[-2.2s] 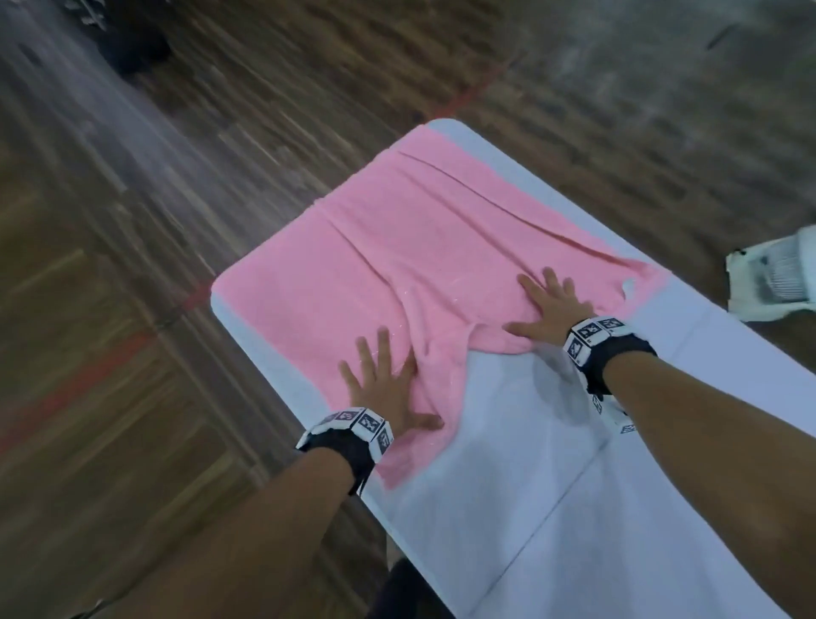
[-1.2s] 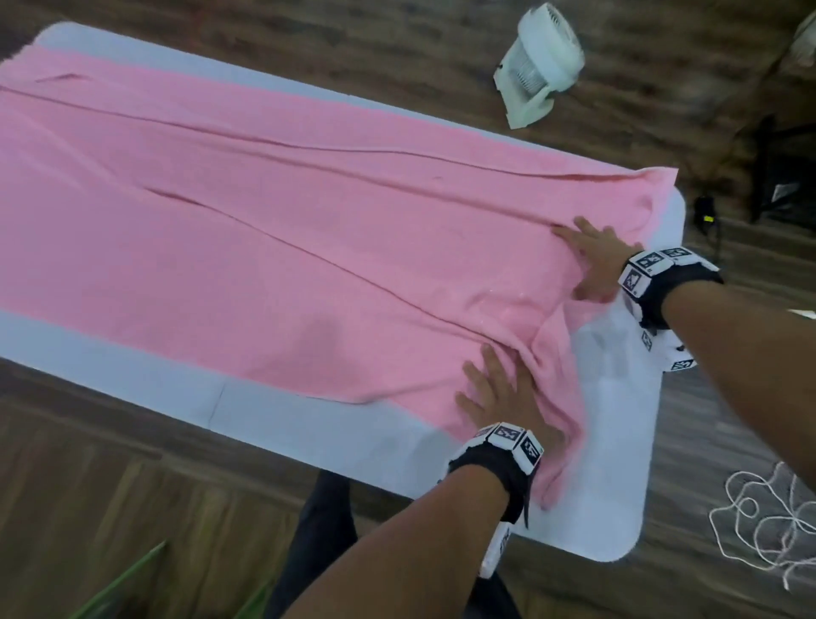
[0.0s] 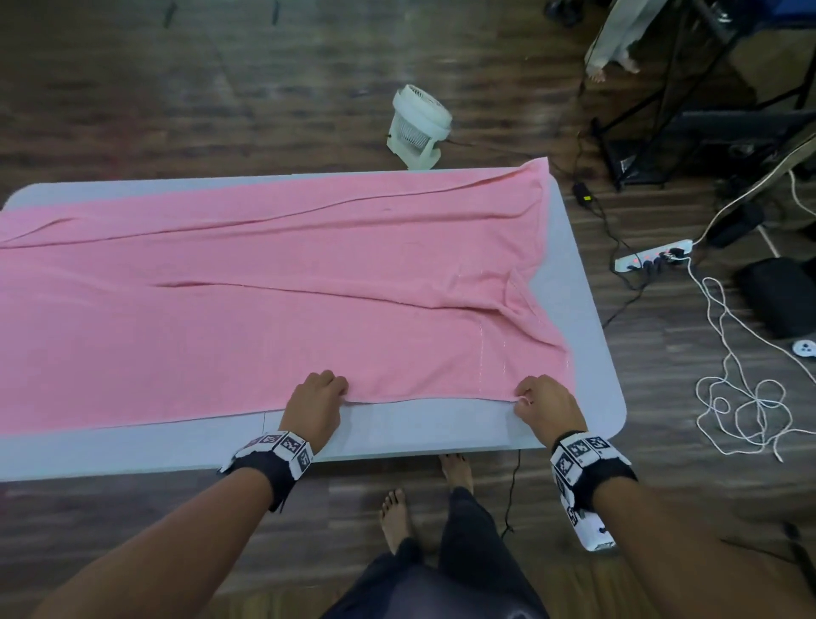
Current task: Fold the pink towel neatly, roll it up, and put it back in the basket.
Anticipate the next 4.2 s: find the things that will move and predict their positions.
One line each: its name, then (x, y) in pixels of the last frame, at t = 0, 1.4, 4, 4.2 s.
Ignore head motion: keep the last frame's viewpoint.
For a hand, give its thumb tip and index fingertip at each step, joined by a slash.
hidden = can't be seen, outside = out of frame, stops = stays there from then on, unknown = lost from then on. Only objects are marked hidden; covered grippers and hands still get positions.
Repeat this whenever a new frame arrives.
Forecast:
pink towel: (274, 300) (291, 316) (320, 318) (320, 318)
left hand: (328, 410)/(337, 405) (211, 464)/(227, 450) unknown
right hand: (525, 404)/(518, 397) (306, 452)/(296, 449) unknown

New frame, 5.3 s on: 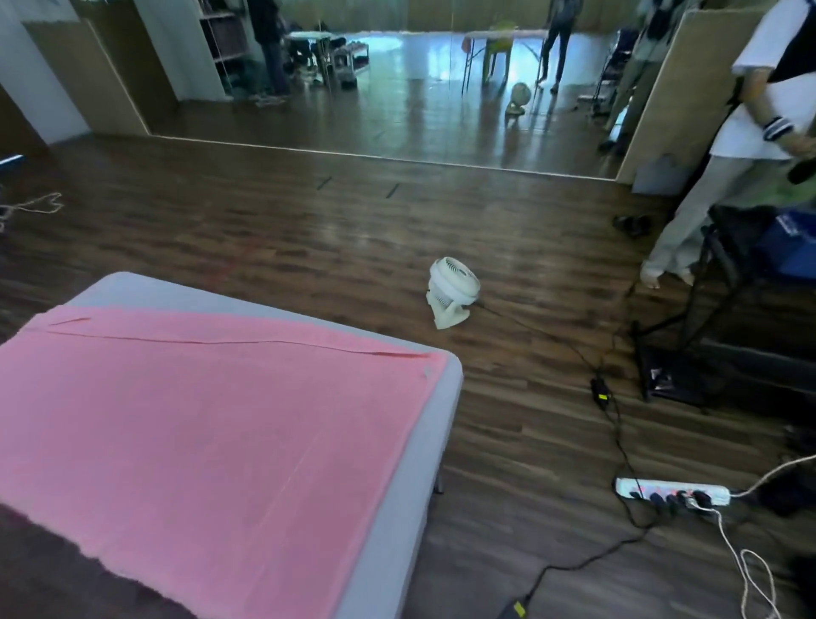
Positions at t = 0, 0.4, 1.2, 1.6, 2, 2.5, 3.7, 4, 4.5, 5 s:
pink towel: (179, 428) (179, 428) (179, 428) (179, 428) (179, 428) (179, 428) (192, 376) (202, 356) (219, 360) (228, 361)

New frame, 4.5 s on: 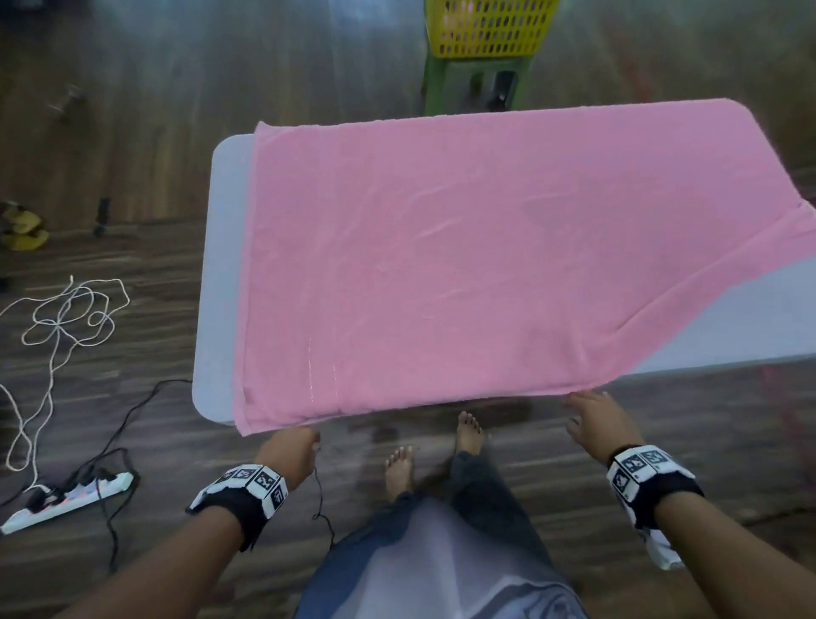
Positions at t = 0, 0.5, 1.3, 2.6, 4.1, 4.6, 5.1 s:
pink towel: (510, 262) (497, 264) (556, 244) (558, 246) (560, 256) (469, 249) (469, 249)
left hand: (310, 445)/(318, 441) (462, 438)/(466, 441) (622, 370)/(619, 362) (651, 372)/(646, 377) (645, 409)/(638, 406) unknown
right hand: (576, 432)/(568, 416) (637, 463)/(632, 459) (666, 369)/(649, 358) (779, 332)/(771, 330) outside unknown

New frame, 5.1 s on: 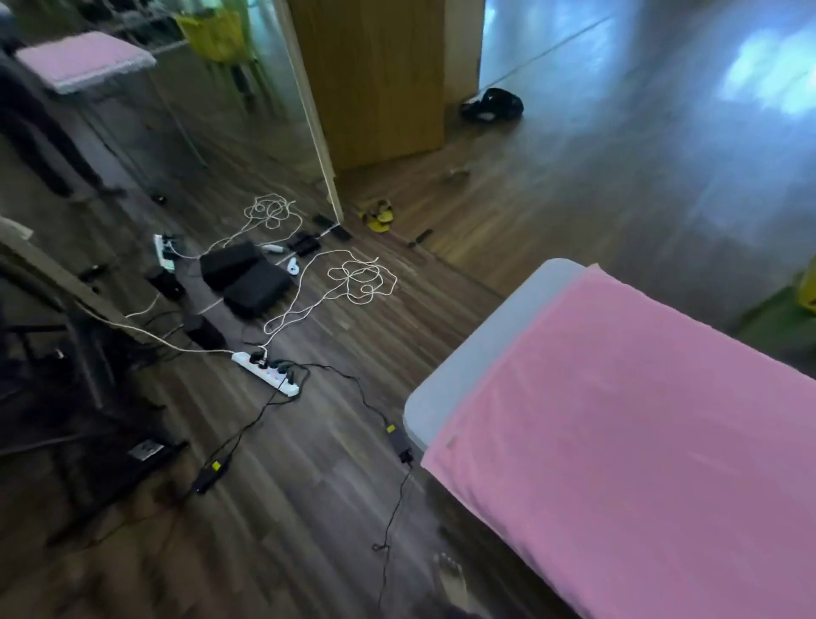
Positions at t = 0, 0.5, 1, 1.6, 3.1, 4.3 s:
pink towel: (676, 466) (676, 466) (676, 466) (676, 466) (676, 466) (729, 416)

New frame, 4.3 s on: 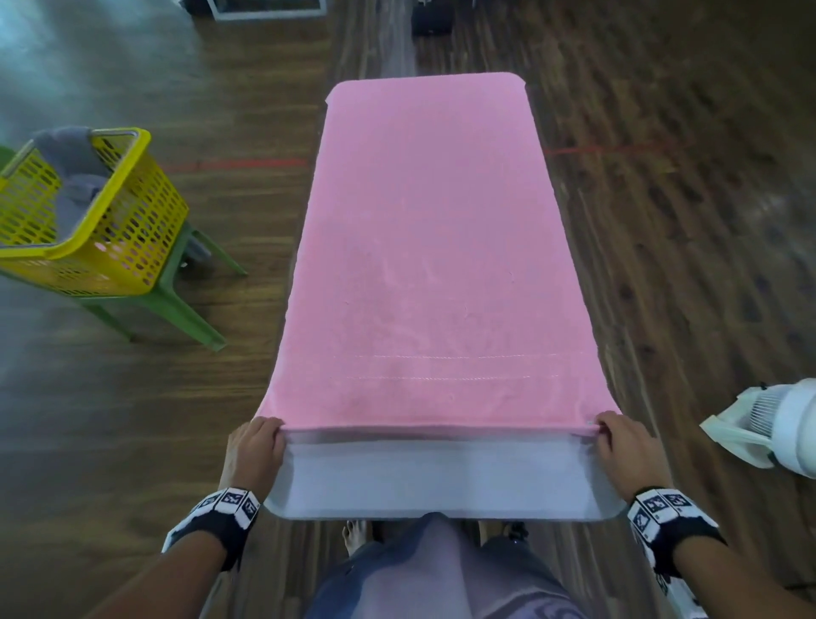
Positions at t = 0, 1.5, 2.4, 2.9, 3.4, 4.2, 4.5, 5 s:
pink towel: (433, 249) (435, 274) (435, 276) (436, 277) (435, 269) (436, 255) (436, 252) (434, 247)
left hand: (275, 445)/(280, 437) (267, 494)/(269, 483) (277, 498)/(280, 498) (285, 515)/(293, 488) (282, 475)/(282, 463) (283, 442)/(286, 432) (289, 449)/(295, 436) (294, 431)/(301, 410)
right hand: (605, 438)/(598, 431) (618, 497)/(617, 485) (621, 503)/(615, 498) (602, 511)/(594, 489) (607, 469)/(604, 459) (596, 446)/(594, 441) (591, 445)/(584, 430) (589, 438)/(585, 416)

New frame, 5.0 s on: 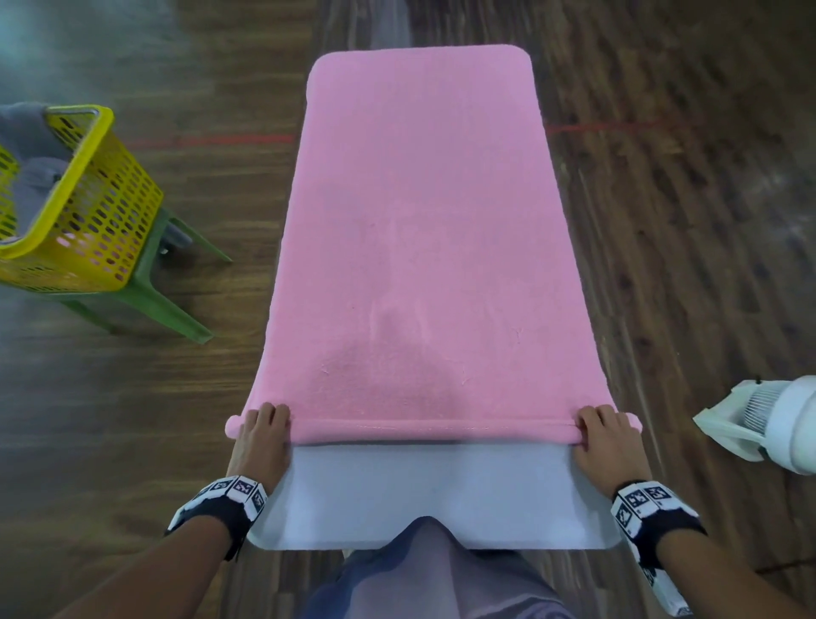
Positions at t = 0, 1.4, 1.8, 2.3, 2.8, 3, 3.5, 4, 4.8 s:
pink towel: (427, 245) (427, 299) (427, 292) (426, 282) (428, 270) (427, 266) (424, 281) (422, 295) (422, 276)
left hand: (275, 457)/(283, 434) (260, 535)/(272, 513) (263, 525)/(274, 501) (272, 511)/(282, 483) (279, 456)/(283, 441) (280, 473)/(290, 447) (281, 493)/(288, 476) (277, 490)/(279, 476) (282, 483)/(291, 446)
right hand: (588, 461)/(585, 438) (602, 523)/(600, 515) (597, 503)/(588, 490) (593, 514)/(591, 487) (592, 456)/(588, 446) (577, 460)/(581, 446) (583, 481)/(578, 466) (580, 497)/(586, 484) (567, 471)/(566, 443)

